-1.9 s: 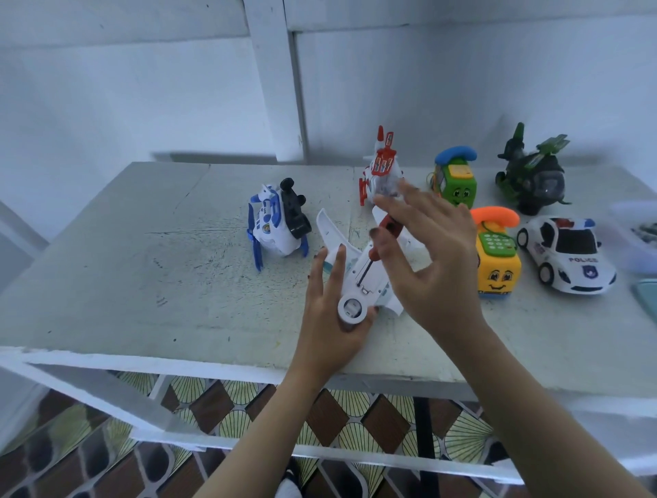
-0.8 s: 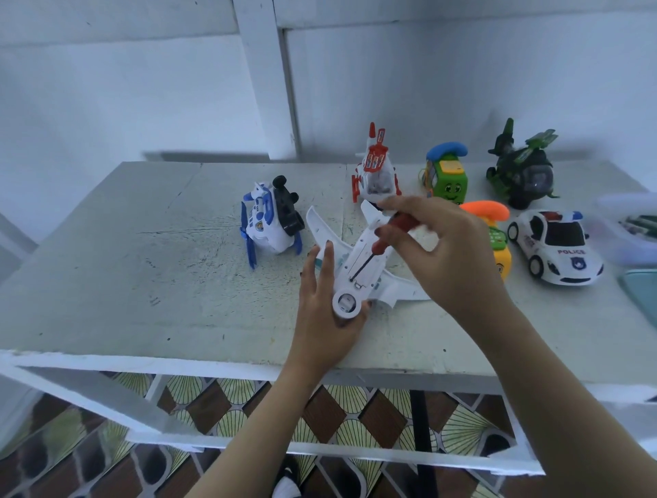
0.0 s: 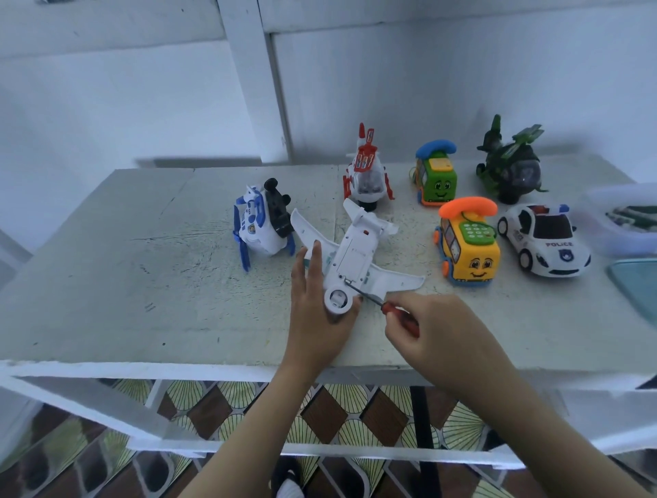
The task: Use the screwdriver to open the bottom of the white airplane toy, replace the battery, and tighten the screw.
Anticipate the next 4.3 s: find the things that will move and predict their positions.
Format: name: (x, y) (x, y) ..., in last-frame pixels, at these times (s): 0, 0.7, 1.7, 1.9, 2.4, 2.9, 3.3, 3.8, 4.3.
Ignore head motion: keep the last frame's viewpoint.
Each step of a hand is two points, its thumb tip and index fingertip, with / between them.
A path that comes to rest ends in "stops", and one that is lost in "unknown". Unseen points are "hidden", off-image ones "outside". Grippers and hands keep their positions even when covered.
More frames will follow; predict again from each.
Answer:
white toy airplane: (352, 259) (354, 257) (355, 242) (355, 244) (353, 241) (355, 243) (353, 244) (353, 241) (350, 225)
red-handled screwdriver: (389, 308) (390, 310) (387, 309) (386, 304) (376, 307) (386, 297) (380, 306) (395, 299) (423, 322)
white battery cover: (354, 263) (354, 263) (358, 246) (356, 248) (356, 245) (355, 249) (353, 249) (366, 244) (394, 284)
blue battery: hidden hidden hidden hidden hidden hidden hidden (355, 250) (355, 228)
left hand: (359, 293)/(319, 238) (362, 293)/(326, 237) (362, 277)/(326, 230) (360, 279)/(323, 229) (360, 274)/(317, 229) (360, 278)/(318, 232) (356, 279)/(312, 234) (360, 272)/(320, 228) (333, 268)/(337, 212)
right hand: (384, 309)/(385, 316) (388, 310)/(389, 322) (382, 315)/(374, 315) (386, 305)/(383, 315) (370, 312)/(368, 294) (387, 295)/(384, 308) (376, 310)/(370, 306) (395, 301)/(384, 301) (421, 306)/(392, 329)

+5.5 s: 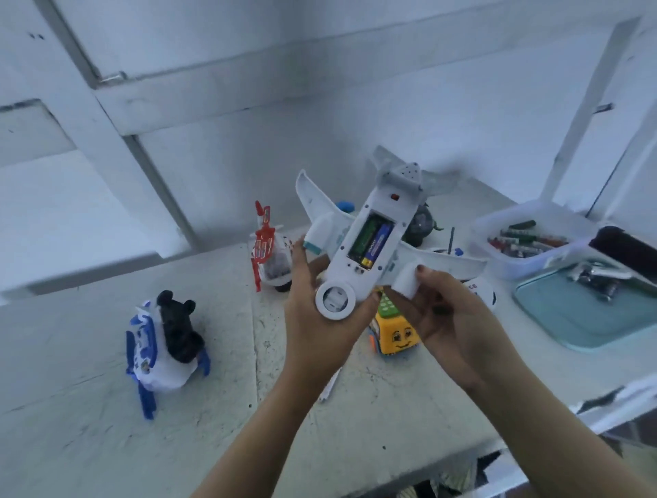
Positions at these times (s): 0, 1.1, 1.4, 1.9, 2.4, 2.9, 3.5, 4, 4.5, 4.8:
white toy airplane: (372, 238) (521, 162) (523, 161) (520, 157) (518, 165) (529, 173) (544, 171) (536, 162) (538, 138) (532, 147)
red-handled screwdriver: (450, 252) (587, 206) (587, 200) (568, 216) (583, 182) (579, 187) (589, 193) (594, 190) (589, 174) (577, 183)
blue battery: (378, 243) (524, 169) (525, 167) (523, 163) (519, 174) (534, 186) (539, 193) (539, 239) stops
green battery: (363, 237) (520, 163) (522, 161) (523, 159) (522, 168) hidden hidden hidden (548, 136) (543, 147)
left hand: (380, 297)/(314, 235) (516, 199)/(472, 149) (516, 196)/(478, 145) (509, 197)/(490, 143) (496, 205)/(490, 149) (491, 208)/(519, 159) (478, 202)/(532, 168) (505, 194)/(514, 149) (514, 183)/(508, 118) (507, 193)/(502, 128)
right hand: (418, 271)/(405, 269) (583, 211)/(580, 204) (579, 208)/(580, 199) (564, 222)/(565, 218) (589, 184)/(575, 184) (588, 186)/(568, 187) (598, 191)/(577, 195) (603, 191)/(583, 191) (592, 179)/(575, 172) (581, 189)/(564, 182)

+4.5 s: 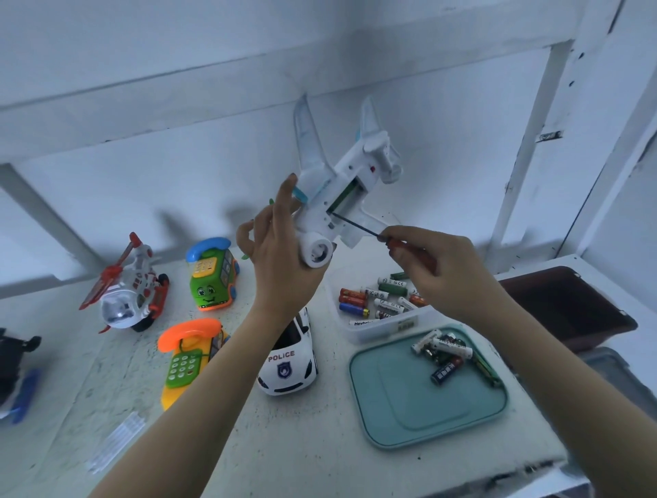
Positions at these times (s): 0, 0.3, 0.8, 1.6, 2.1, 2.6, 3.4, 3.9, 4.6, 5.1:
white toy airplane: (341, 197) (338, 206) (344, 215) (347, 221) (342, 230) (343, 229) (337, 216) (331, 215) (346, 224) (351, 228)
red-handled screwdriver: (391, 242) (382, 251) (371, 274) (372, 274) (390, 260) (381, 265) (381, 259) (360, 263) (372, 265) (382, 270)
green battery: (342, 198) (341, 209) (350, 222) hidden hidden hidden (350, 313) stops
left hand: (327, 244)/(289, 177) (321, 255)/(290, 187) (327, 261)/(308, 202) (337, 266)/(315, 214) (317, 272)/(312, 220) (317, 269)/(317, 218) (326, 259)/(292, 199) (325, 257)/(289, 203) (316, 261)/(318, 218) (317, 265)/(321, 222)
right hand: (394, 249)/(377, 239) (384, 258)/(369, 249) (372, 277)/(363, 269) (372, 275)/(364, 274) (393, 262)/(380, 257) (384, 269)/(370, 261) (384, 261)/(369, 261) (362, 263)/(352, 261) (377, 265)/(363, 264) (385, 267)/(370, 267)

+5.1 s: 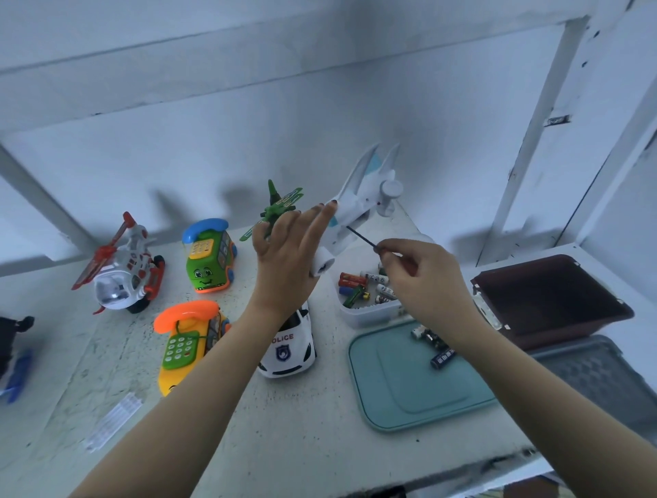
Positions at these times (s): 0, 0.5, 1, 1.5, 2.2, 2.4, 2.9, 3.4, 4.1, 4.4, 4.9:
white toy airplane: (354, 209) (361, 213) (368, 212) (321, 201) (282, 306) (270, 385) (267, 458) (267, 438) (260, 449) (257, 452) (256, 446)
red-handled screwdriver: (385, 253) (391, 256) (385, 253) (390, 270) (371, 376) (365, 409) stops
white battery: (452, 333) (452, 333) (452, 333) (452, 333) (452, 333) (439, 338) (398, 351) (339, 371) (291, 420) (272, 440) (241, 472)
left hand: (318, 248)/(323, 202) (301, 251)/(335, 206) (315, 242)/(343, 203) (313, 241)/(273, 181) (268, 361)/(231, 303) (247, 436)/(222, 371) outside/(216, 441) (232, 491)/(221, 433) (228, 494)/(222, 430) stops
right hand: (389, 250)/(373, 249) (396, 255)/(389, 273) (387, 252)/(382, 265) (392, 272)/(385, 273) (381, 360)/(378, 354) (438, 366)/(419, 346) (453, 341)/(454, 335) (343, 375)/(333, 356) (241, 458)/(237, 457) (253, 458)/(244, 466) (258, 492)/(252, 459)

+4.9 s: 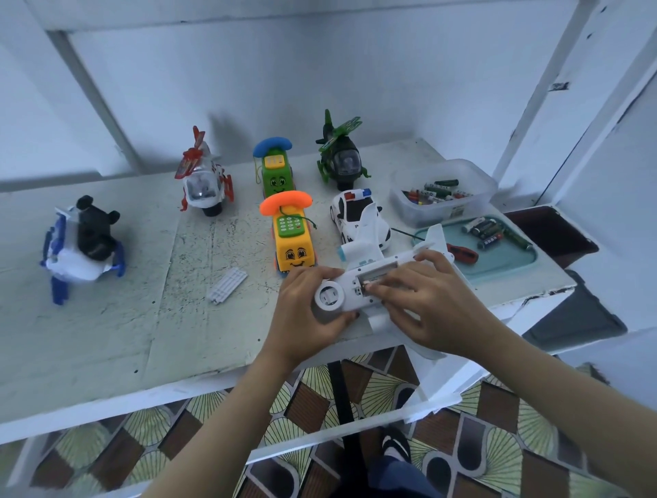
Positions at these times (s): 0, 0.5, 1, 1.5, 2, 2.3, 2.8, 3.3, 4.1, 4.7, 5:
white battery: (376, 284) (377, 282) (379, 280) (380, 278) (378, 277) (379, 275) (380, 275) (379, 276) hidden hidden (375, 268)
black and red battery: (490, 240) (490, 240) (490, 240) (490, 240) (487, 242) (486, 242) (458, 231) (422, 216) (372, 280) (376, 277) (379, 276)
right hand: (387, 299)/(372, 287) (382, 296)/(375, 289) (388, 297)/(378, 289) (396, 299)/(375, 288) (478, 239)/(458, 211) (508, 252)/(489, 241) (490, 241)/(483, 233) (418, 223)/(426, 211) (372, 279)/(373, 273) (398, 265)/(382, 250) (498, 221)/(506, 214)

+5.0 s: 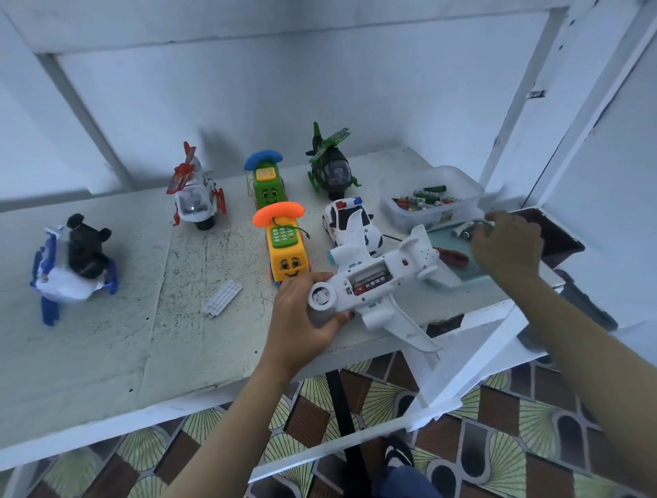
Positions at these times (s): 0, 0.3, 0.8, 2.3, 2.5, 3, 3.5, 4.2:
white toy airplane: (371, 278) (370, 279) (370, 280) (367, 279) (366, 280) (369, 280) (369, 279) (254, 259)
black and red battery: (373, 282) (372, 283) (371, 283) (365, 287) (367, 286) (371, 285) (368, 287) (257, 265)
green battery: hidden hidden (468, 235) (361, 278) (364, 277) (368, 276) (364, 277) (250, 255)
left hand: (351, 309)/(331, 280) (351, 309)/(330, 278) (351, 309)/(330, 280) (351, 309)/(330, 281) (351, 309)/(330, 280) (351, 310)/(330, 280) (352, 311)/(330, 280) (253, 307)/(217, 294)
right hand: (485, 223)/(492, 217) (479, 230)/(502, 227) (465, 236)/(481, 233) (369, 265)/(362, 251) (386, 269)/(371, 245) (376, 288)/(385, 262) (378, 287)/(380, 267) (336, 244)/(322, 216)

